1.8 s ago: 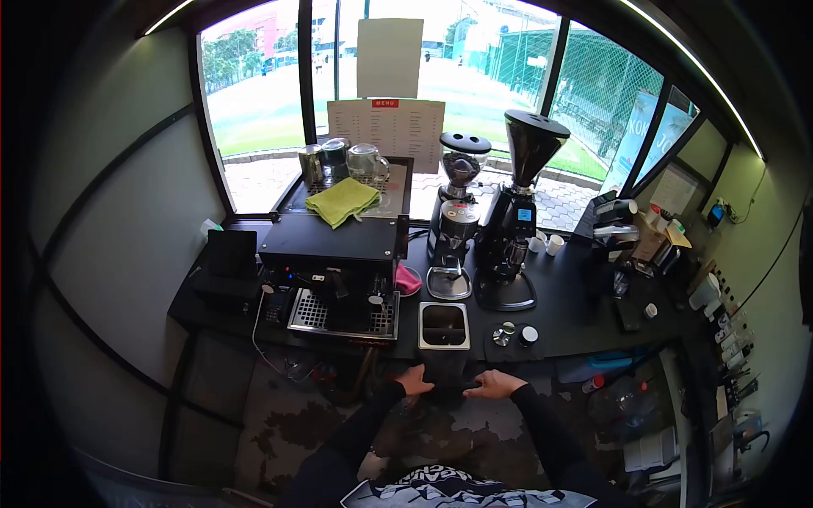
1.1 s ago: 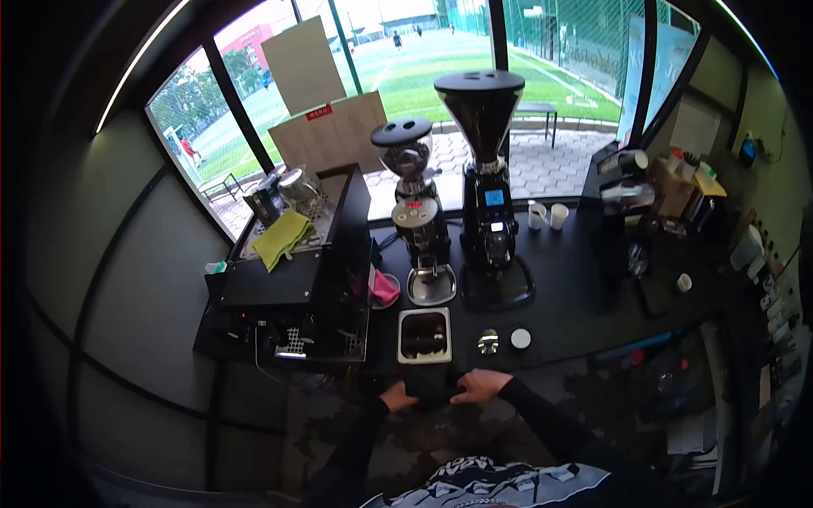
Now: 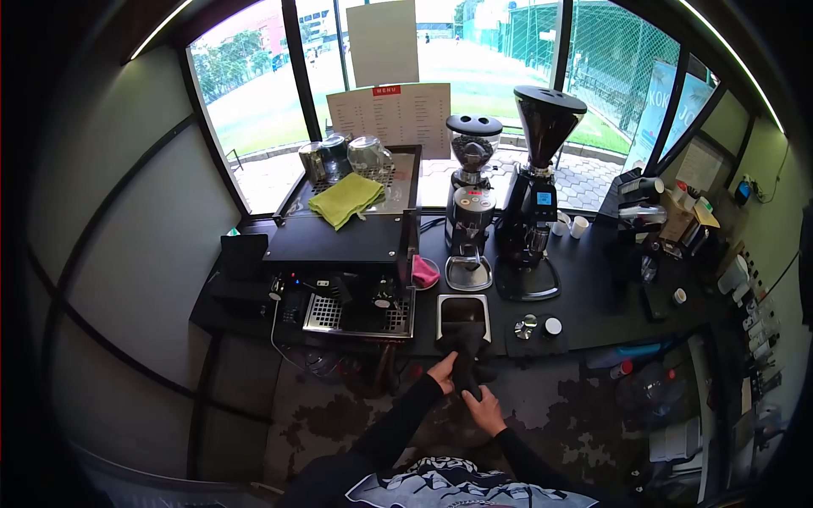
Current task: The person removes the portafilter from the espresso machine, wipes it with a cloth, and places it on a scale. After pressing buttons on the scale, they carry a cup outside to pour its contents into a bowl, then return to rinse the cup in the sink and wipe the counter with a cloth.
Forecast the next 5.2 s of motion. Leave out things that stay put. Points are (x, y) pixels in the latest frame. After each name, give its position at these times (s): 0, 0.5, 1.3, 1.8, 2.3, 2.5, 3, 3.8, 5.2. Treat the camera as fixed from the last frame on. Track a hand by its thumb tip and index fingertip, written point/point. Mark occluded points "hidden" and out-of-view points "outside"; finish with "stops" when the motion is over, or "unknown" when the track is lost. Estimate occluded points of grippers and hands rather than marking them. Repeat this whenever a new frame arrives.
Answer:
black cloth: (464, 351) (458, 358) (462, 346) (461, 358) (462, 365) (454, 359) (451, 380) (463, 375) (463, 368)
left hand: (457, 350)/(469, 356) (444, 356)/(438, 368) (455, 346)/(443, 349) (470, 359)/(450, 350) (446, 383)/(453, 374) (457, 364)/(455, 357) (444, 369)/(451, 366) (454, 384)/(451, 378) (458, 383)/(457, 364)
right hand: (465, 392)/(474, 389) (467, 397)/(478, 392) (481, 390)/(491, 387) (473, 395)/(484, 392) (469, 406)/(484, 402) (478, 402)/(490, 399) (493, 398)/(504, 390) (481, 412)/(489, 398) (505, 374)/(497, 369)

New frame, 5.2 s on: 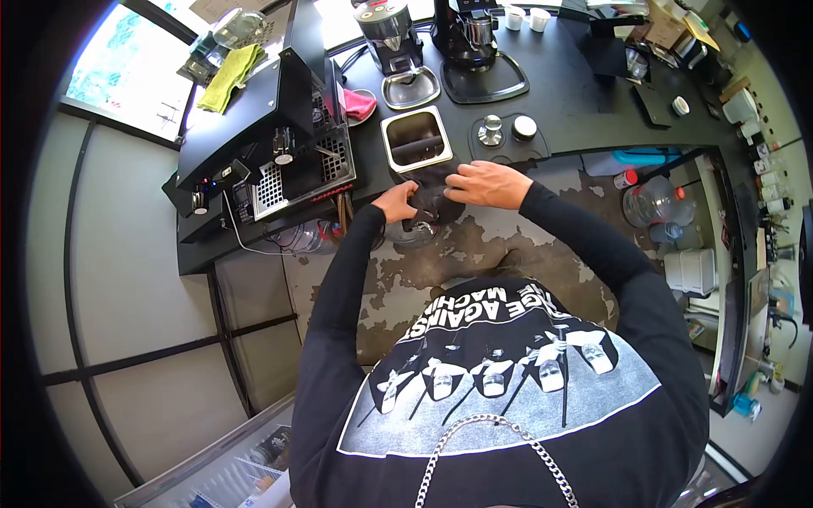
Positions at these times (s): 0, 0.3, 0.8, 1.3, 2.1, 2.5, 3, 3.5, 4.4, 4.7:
metal portafilter with black handle: (436, 201) (424, 204) (413, 200) (426, 189) (455, 186) (493, 196) (584, 232) (672, 264) (690, 171) (639, 125)
black cloth: (432, 194) (429, 197) (427, 185) (428, 184) (414, 198) (430, 190) stops
left hand: (424, 214)/(419, 192) (405, 203)/(413, 190) (413, 192)/(404, 186) (419, 191)/(416, 186) (386, 209)/(393, 207) (399, 239)/(411, 253) (477, 210)/(468, 207) (662, 284)/(660, 273) (696, 164)/(692, 159) (677, 148)/(664, 152)
right hand: (468, 194)/(456, 189) (467, 202)/(462, 185) (438, 233)/(450, 216) (453, 219)/(461, 204) (480, 213)/(476, 222) (506, 242)/(492, 243) (565, 281)/(557, 274) (648, 289)/(646, 275) (683, 191)/(679, 193) (639, 142)/(635, 146)

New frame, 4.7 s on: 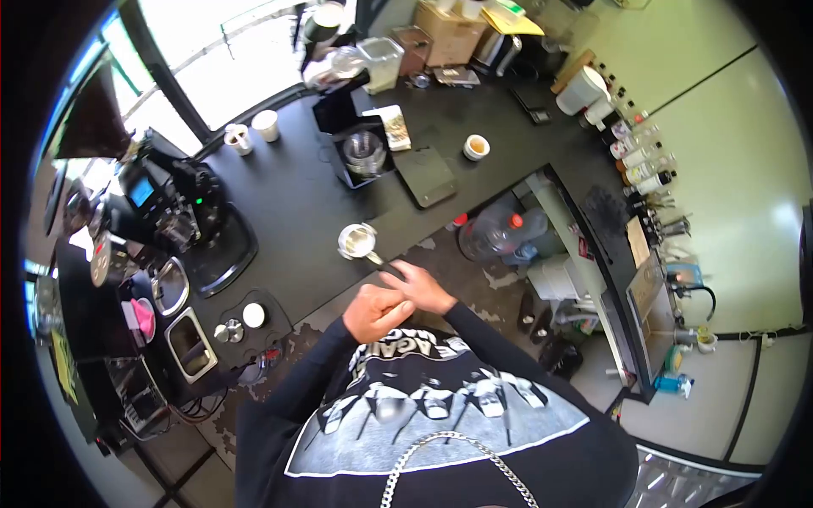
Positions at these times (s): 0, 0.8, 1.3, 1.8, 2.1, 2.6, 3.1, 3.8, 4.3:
metal portafilter with black handle: (375, 258) (279, 180) (284, 174) (284, 174) (284, 174) (284, 174) (284, 174) (290, 170) (292, 172)
black digital coffee scale: (426, 175) (426, 175) (426, 175) (427, 175) (427, 192) (336, 251) (302, 260) (293, 244) (293, 244)
left hand: (410, 305)/(393, 315) (392, 228)/(388, 255) (414, 209)/(402, 204) (414, 209)/(403, 205) (402, 222)/(403, 221) (322, 294)/(317, 285) (298, 293)/(290, 284) (303, 294)/(287, 285) (318, 282)/(288, 277)
right hand: (383, 276)/(388, 271) (277, 211)/(285, 196) (465, 166)/(459, 166) (457, 151)/(442, 170) (448, 175)/(441, 190) (356, 238)/(358, 241) (327, 241)/(331, 240) (307, 194)/(311, 169) (346, 266)/(331, 231)

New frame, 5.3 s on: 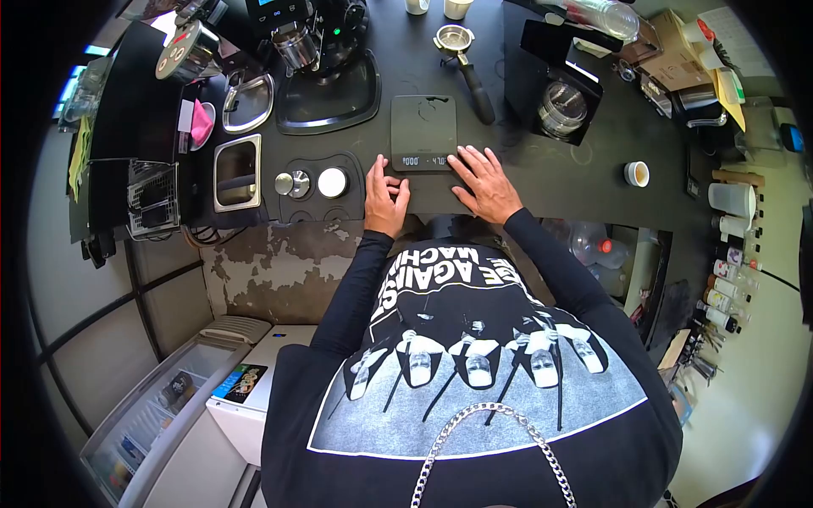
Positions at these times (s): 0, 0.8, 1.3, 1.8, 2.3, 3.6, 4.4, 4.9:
left hand: (405, 184)/(381, 156) (403, 194)/(379, 159) (401, 190)/(387, 158) (401, 191)/(398, 157) (402, 191)/(392, 156) (401, 193)/(397, 159) (395, 160)/(385, 164) (418, 183)/(381, 152)
right hand: (457, 189)/(453, 156) (456, 189)/(460, 151) stops

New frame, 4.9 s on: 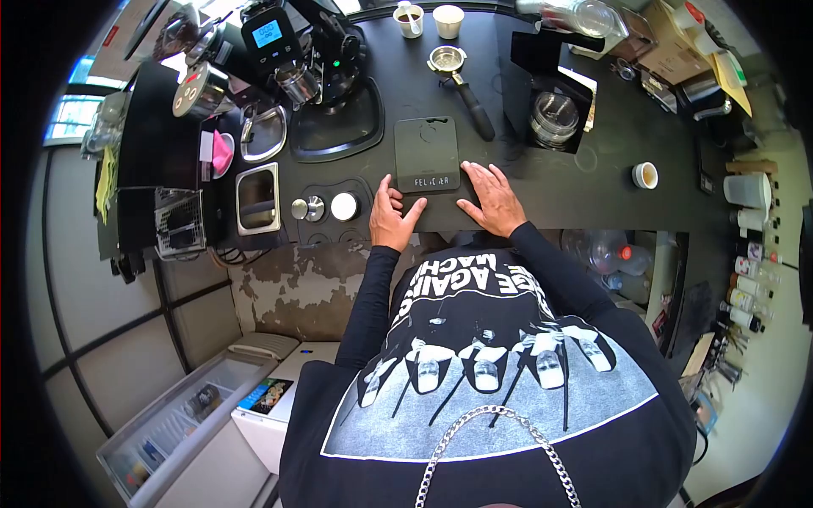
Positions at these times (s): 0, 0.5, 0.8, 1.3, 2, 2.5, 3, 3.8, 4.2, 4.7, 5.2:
left hand: (424, 203)/(387, 175) (416, 204)/(392, 174) (417, 205)/(393, 175) (407, 192)/(395, 177) (400, 182)/(395, 178) (399, 182)/(393, 179) (390, 181)/(396, 180) stops

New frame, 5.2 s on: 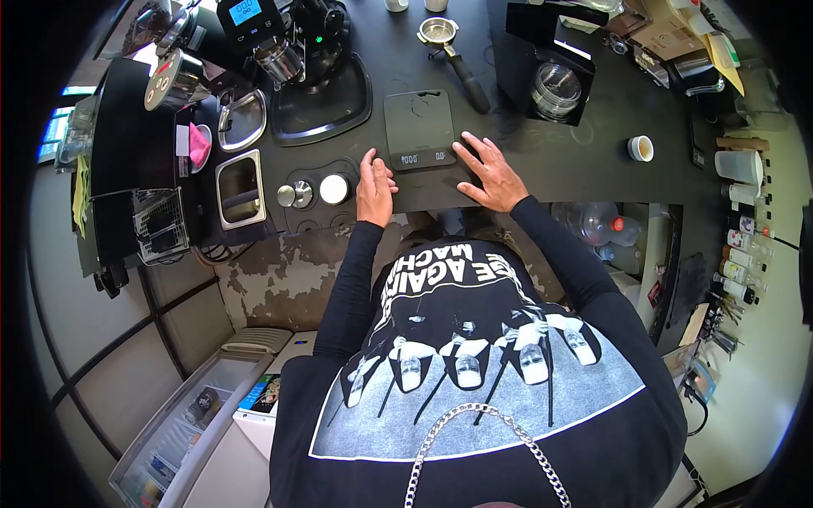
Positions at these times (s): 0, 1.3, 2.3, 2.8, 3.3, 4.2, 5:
left hand: (379, 161)/(374, 150) (398, 160)/(379, 154) (395, 160)/(379, 158) (398, 162)/(384, 159) (381, 156)/(383, 159) (395, 162)/(387, 162) (388, 155)/(379, 145)

